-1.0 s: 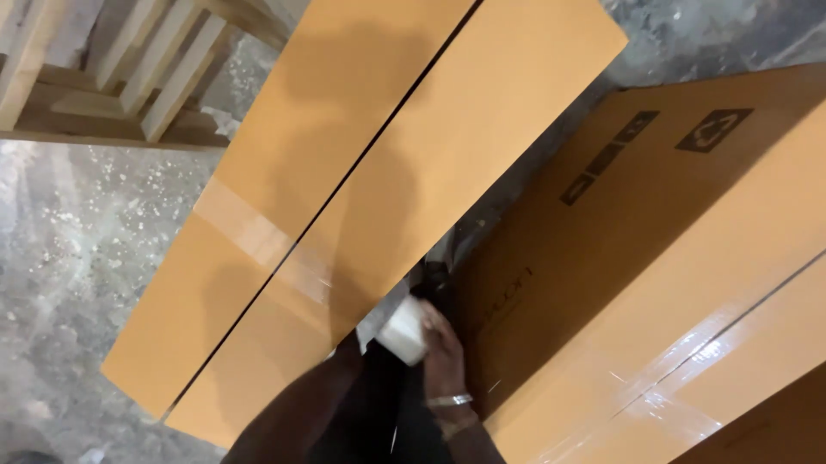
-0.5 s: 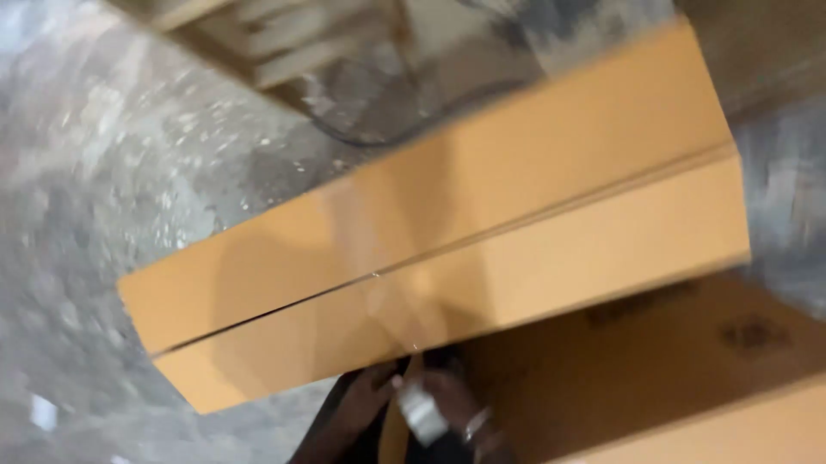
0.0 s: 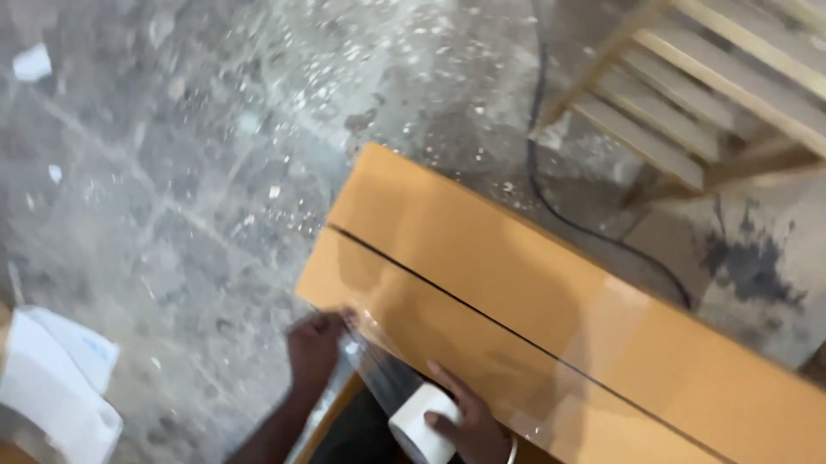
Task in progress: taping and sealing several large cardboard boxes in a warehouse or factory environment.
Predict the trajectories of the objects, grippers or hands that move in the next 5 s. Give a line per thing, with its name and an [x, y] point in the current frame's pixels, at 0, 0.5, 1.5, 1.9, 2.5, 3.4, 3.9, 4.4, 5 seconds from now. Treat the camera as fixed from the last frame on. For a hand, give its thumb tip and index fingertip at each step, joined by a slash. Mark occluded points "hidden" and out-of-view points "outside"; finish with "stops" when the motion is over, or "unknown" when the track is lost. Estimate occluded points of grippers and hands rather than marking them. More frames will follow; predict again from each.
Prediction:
roll of clear packing tape: [425, 424] [343, 252] [363, 251] [359, 252] [354, 259] [434, 308] [552, 363] [551, 380] outside
left hand: [350, 319]/[352, 324] [289, 200]/[284, 195] [334, 193]/[351, 189] [283, 171]/[282, 176] [334, 184]/[364, 197] [370, 190]/[327, 173] [525, 299]/[468, 266] [521, 286]/[470, 260] outside/[717, 410]
right hand: [426, 413]/[432, 365] [344, 237]/[344, 223] [365, 239]/[375, 232] [361, 237]/[370, 230] [352, 244]/[361, 234] [418, 304]/[438, 292] [538, 345]/[555, 345] [547, 379]/[549, 360] outside

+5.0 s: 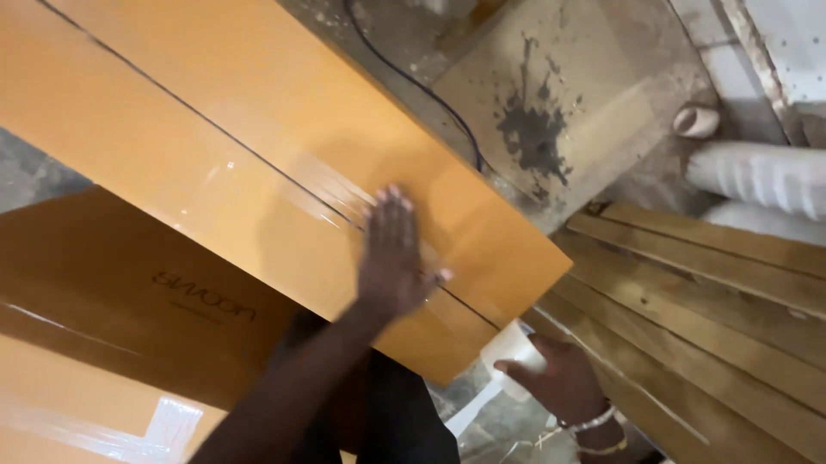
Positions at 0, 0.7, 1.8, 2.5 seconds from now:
roll of clear packing tape: [512, 360] hidden [543, 360] [548, 388]
left hand: [448, 266]/[401, 199] [516, 388]/[508, 315] [574, 345]/[573, 334] [499, 327]/[499, 317]
right hand: [495, 363]/[513, 322] [502, 330]/[504, 309] [541, 356]/[540, 325] [544, 385]/[540, 381]

